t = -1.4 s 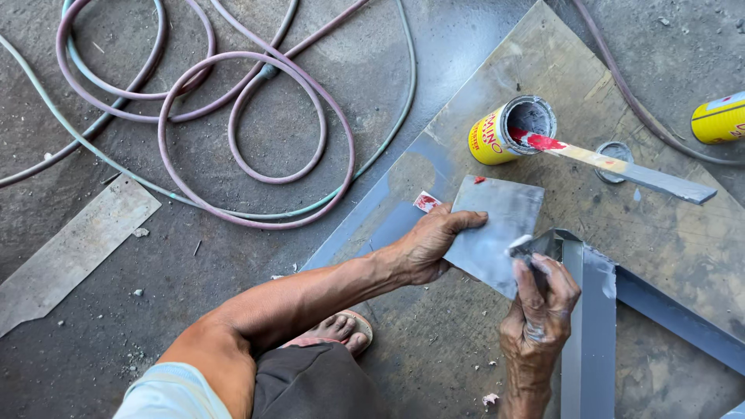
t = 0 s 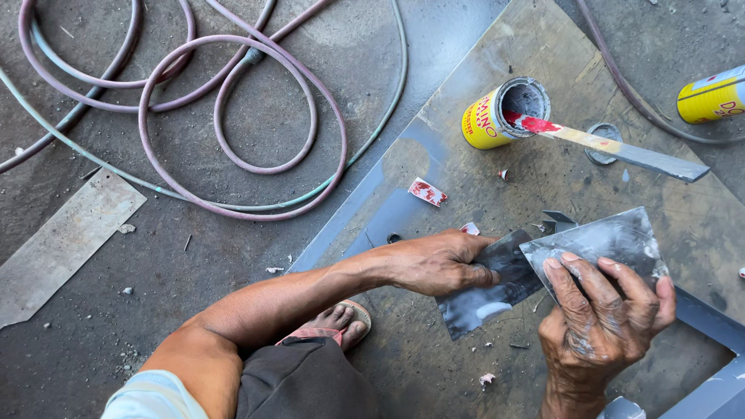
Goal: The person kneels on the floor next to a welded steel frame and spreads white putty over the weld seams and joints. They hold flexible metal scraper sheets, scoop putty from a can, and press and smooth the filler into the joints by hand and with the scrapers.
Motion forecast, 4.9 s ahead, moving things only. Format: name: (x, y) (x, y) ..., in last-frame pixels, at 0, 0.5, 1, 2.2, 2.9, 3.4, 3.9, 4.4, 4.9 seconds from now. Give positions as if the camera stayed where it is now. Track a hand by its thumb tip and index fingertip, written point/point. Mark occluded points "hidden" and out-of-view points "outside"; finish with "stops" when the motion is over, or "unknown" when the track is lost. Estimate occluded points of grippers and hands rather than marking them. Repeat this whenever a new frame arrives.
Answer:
metal scraper sheet with red dab: (596, 250) outside outside outside outside outside outside outside outside
metal scraper sheet smeared with white putty: (489, 285) (577, 278) outside outside outside outside outside outside outside
left hand: (497, 279)/(518, 259) (571, 259)/(582, 267) outside outside outside outside outside outside outside
right hand: (570, 275)/(545, 269) outside outside outside outside outside outside outside outside

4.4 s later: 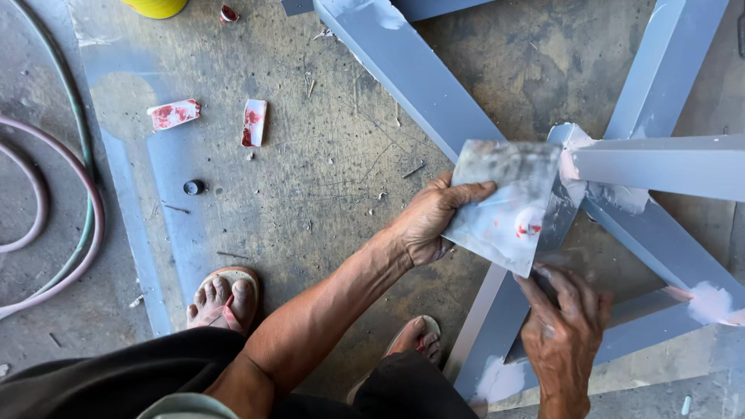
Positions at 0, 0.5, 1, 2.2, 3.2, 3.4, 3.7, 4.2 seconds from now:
metal scraper sheet with red dab: (545, 279) (569, 272) (563, 251) (549, 281) (550, 277) (567, 283) (522, 279) (544, 288)
metal scraper sheet smeared with white putty: (503, 204) (501, 194) (502, 196) (510, 226) (517, 227) (518, 245) (493, 222) (508, 233)
left hand: (490, 191)/(499, 188) (494, 187)/(505, 184) (492, 189)/(502, 192) (498, 206)/(504, 201) (506, 219)/(520, 204) (504, 233)/(518, 221) (491, 215)/(498, 202) (494, 215)/(498, 206)
right hand: (546, 297)/(532, 282) (578, 292)/(572, 276) (573, 268)/(565, 254) (539, 312)/(544, 306) (543, 308)/(534, 301) (547, 304)/(538, 294) (518, 309)/(499, 298) (512, 306)/(510, 302)

